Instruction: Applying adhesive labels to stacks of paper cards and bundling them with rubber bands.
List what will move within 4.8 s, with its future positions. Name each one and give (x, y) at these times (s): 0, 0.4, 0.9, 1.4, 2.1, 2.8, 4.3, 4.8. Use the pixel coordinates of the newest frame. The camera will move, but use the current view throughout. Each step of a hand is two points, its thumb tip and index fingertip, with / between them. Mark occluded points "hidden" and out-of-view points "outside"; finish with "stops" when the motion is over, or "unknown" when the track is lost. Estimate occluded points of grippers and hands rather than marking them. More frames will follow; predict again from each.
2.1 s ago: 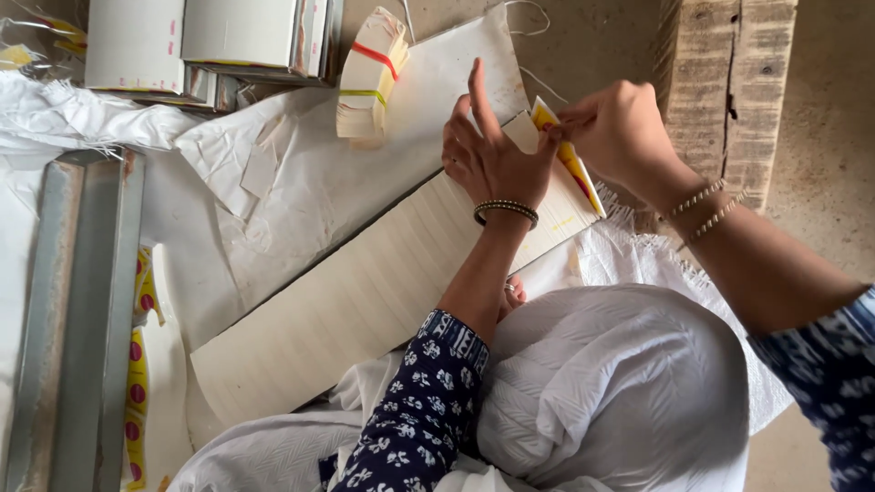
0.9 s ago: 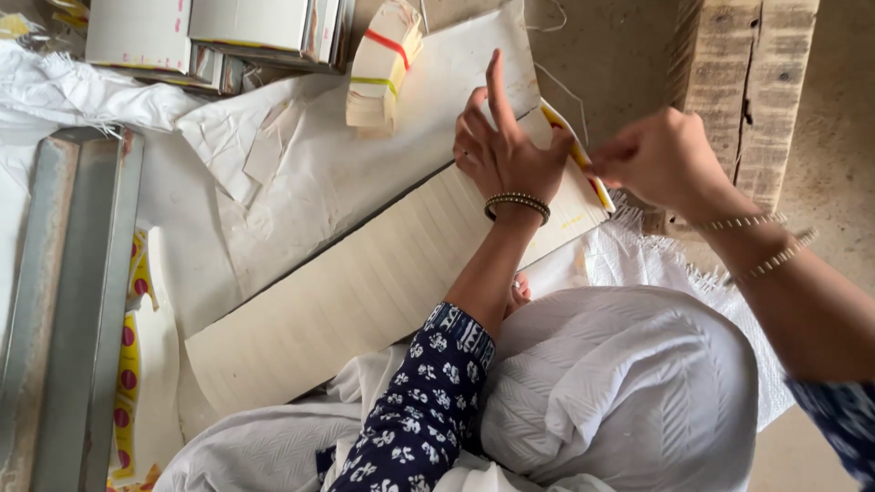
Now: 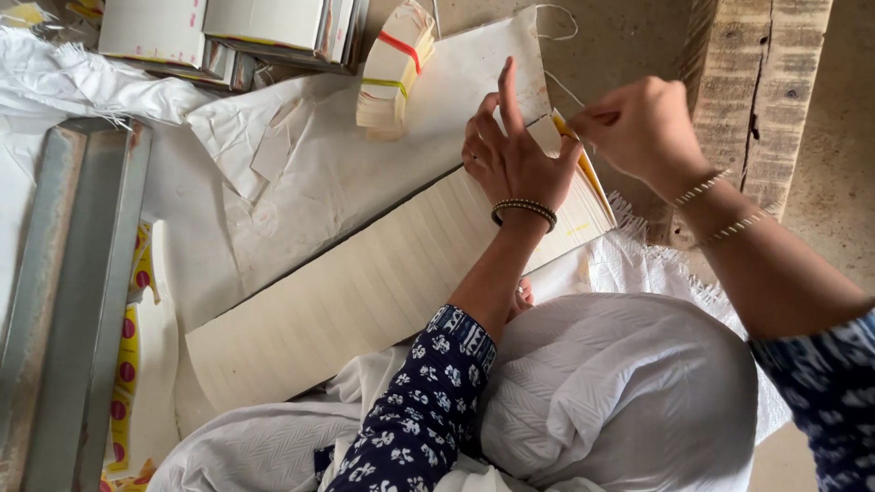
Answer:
card bundle with red and yellow rubber bands: (395, 68) (395, 68) (395, 68) (395, 68) (395, 68) (390, 57) (604, 144) (560, 46)
left hand: (576, 142)/(510, 67) (588, 137)/(504, 66) (577, 136)/(508, 64) (567, 139)/(507, 62) (568, 139)/(514, 63) (405, 97)/(362, 38) (575, 186)/(595, 144) (541, 101)/(554, 34)
right hand: (588, 124)/(596, 132) (575, 124)/(583, 123) (570, 131)/(578, 126) (594, 169)/(603, 163) (602, 188)/(613, 183) (418, 360)/(436, 336) (265, 221)/(279, 214) (283, 217)/(295, 209)

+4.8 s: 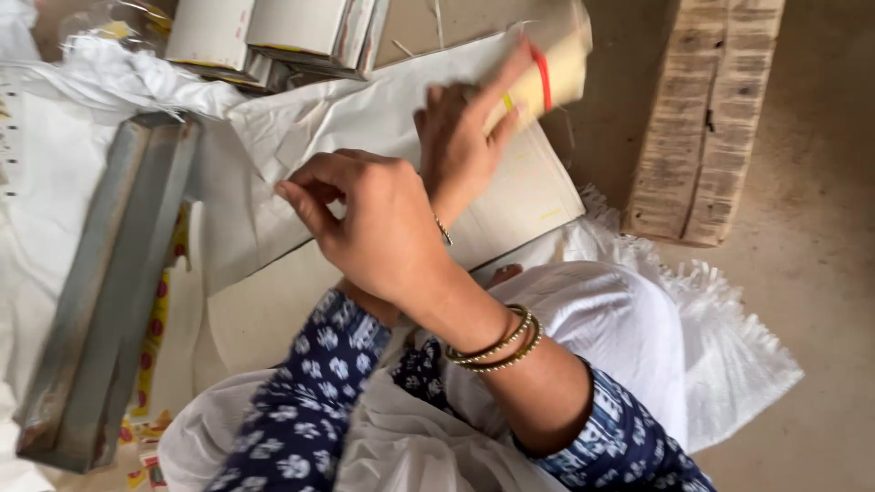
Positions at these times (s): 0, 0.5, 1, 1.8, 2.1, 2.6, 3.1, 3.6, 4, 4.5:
long metal tray of white cards: (399, 253) (399, 253) (399, 253) (399, 253) (399, 253) (399, 253) (399, 253) (399, 244) (358, 235) (397, 266)
card bundle with red and yellow rubber bands: (537, 75) (556, 141) (578, 130) (395, 108) (404, 131) stops
left hand: (519, 119)/(526, 63) (527, 157)/(532, 112) (550, 191)/(567, 143) (432, 115)/(404, 83) (562, 151)/(511, 79) (568, 149)/(510, 75) (442, 194)/(414, 157) (239, 292)/(236, 307) (195, 303)/(183, 307) (249, 294)/(238, 303)
right hand: (283, 189)/(294, 185) (284, 175)/(298, 176) (275, 162)/(285, 161) (626, 52)/(624, 62) (574, 125)/(589, 120) (545, 141)/(556, 147) (542, 142)/(545, 145) (556, 125)/(591, 131) (596, 96)/(606, 82) (572, 160)/(600, 155)

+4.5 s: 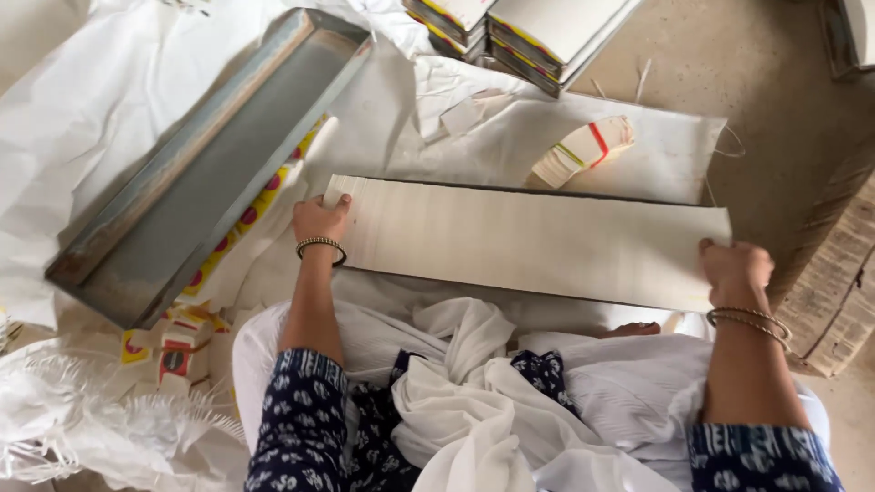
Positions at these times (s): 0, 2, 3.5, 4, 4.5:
long metal tray of white cards: (528, 243) (563, 243) stops
card bundle with red and yellow rubber bands: (584, 150) (327, 135) (520, 204) (554, 195) (630, 183)
left hand: (346, 195)/(323, 197) (356, 178)/(334, 152) (529, 242)/(528, 206) (559, 222)/(567, 183) (645, 227)/(659, 185)

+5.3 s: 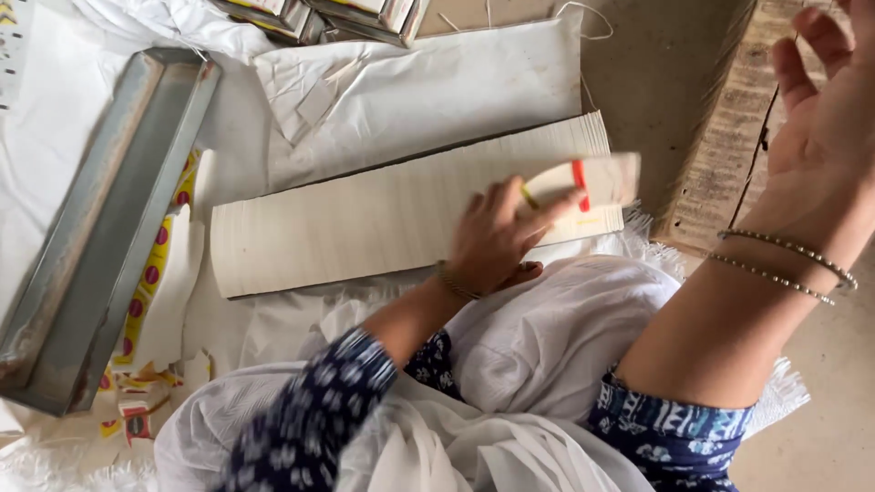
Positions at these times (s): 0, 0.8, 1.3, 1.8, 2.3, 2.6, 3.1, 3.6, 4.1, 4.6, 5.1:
long metal tray of white cards: (413, 212) (413, 212) (413, 212) (413, 212) (413, 212) (413, 212) (428, 232) (359, 231) (376, 224) (411, 218) (406, 224)
card bundle with red and yellow rubber bands: (577, 184) (592, 97) (596, 44) (615, 160) (583, 19) (506, 4) stops
left hand: (548, 214)/(564, 185) (585, 132)/(600, 85) (580, 85)/(573, 36) (592, 203)/(627, 170) (545, 107)/(562, 50) (285, 205)/(265, 186) (243, 249)/(243, 259) (158, 305)/(158, 288) (169, 265)/(186, 271) (226, 256)/(238, 270) (240, 256)/(226, 266)
right hand: outside outside outside outside (809, 4)/(804, 8) (639, 140)/(643, 161) (649, 137)/(672, 146) (650, 127)/(619, 135) (626, 114)/(616, 118) (604, 126)/(640, 146) (588, 151)/(614, 155)

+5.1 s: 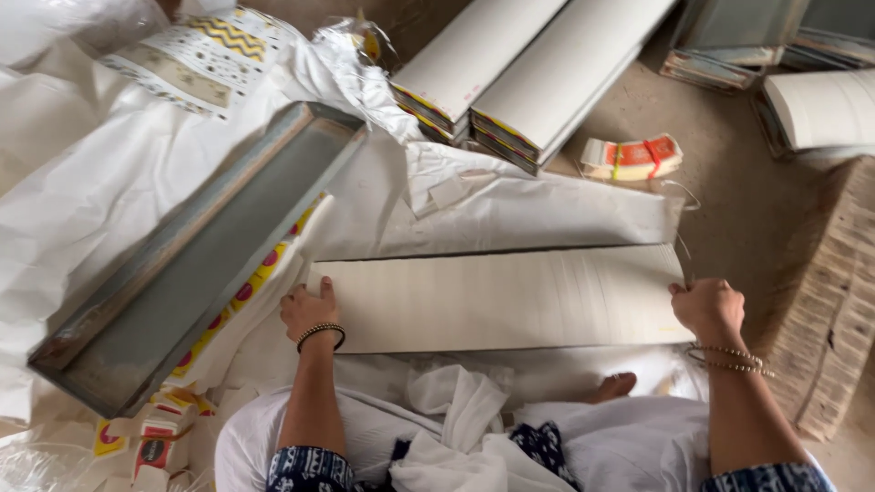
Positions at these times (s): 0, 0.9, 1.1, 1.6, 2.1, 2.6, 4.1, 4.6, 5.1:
long metal tray of white cards: (500, 301) (481, 297) (481, 297) (481, 297) (481, 297) (474, 316) outside outside outside
left hand: (330, 281)/(304, 287) (689, 292)/(659, 224) (683, 285)/(660, 232) (684, 288)/(663, 233) (296, 296)/(267, 287) (306, 288)/(285, 309) outside outside outside
right hand: (669, 288)/(688, 299) (663, 288)/(667, 291) (664, 285)/(671, 288) (666, 289)/(668, 286) (644, 319)/(641, 315) (643, 296)/(680, 345) outside unknown

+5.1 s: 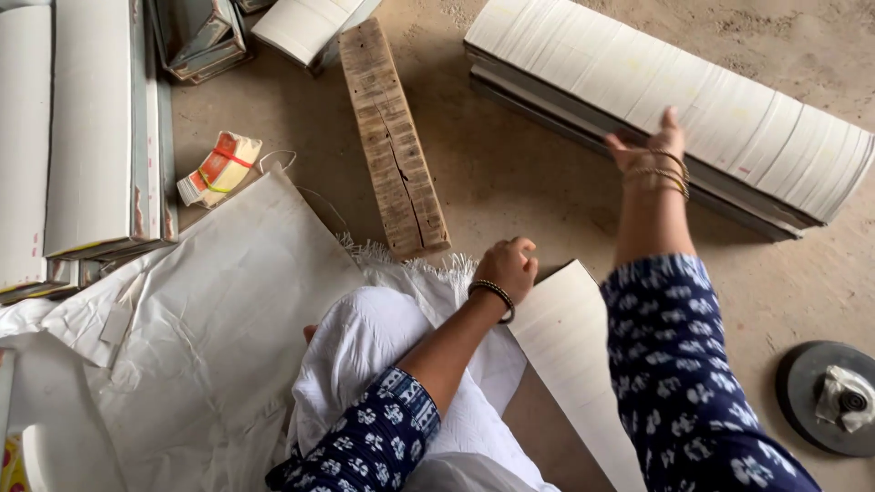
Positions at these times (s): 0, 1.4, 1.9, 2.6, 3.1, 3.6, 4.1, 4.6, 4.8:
long metal tray of white cards: (667, 109) (647, 196) (616, 199) (241, 284) (205, 365) (193, 371) (227, 335) (182, 331) (197, 335)
left hand: (535, 259)/(532, 247) (507, 181)/(498, 197) (519, 188)/(506, 188) (56, 482)/(64, 468) outside outside outside outside outside
right hand: (678, 108)/(663, 129) (679, 210)/(669, 211) (709, 223)/(699, 218) (260, 311)/(259, 305) (193, 385)/(202, 380) (286, 271)/(299, 258) (312, 200)/(345, 193) (311, 210)/(320, 214) (311, 222)/(320, 222)

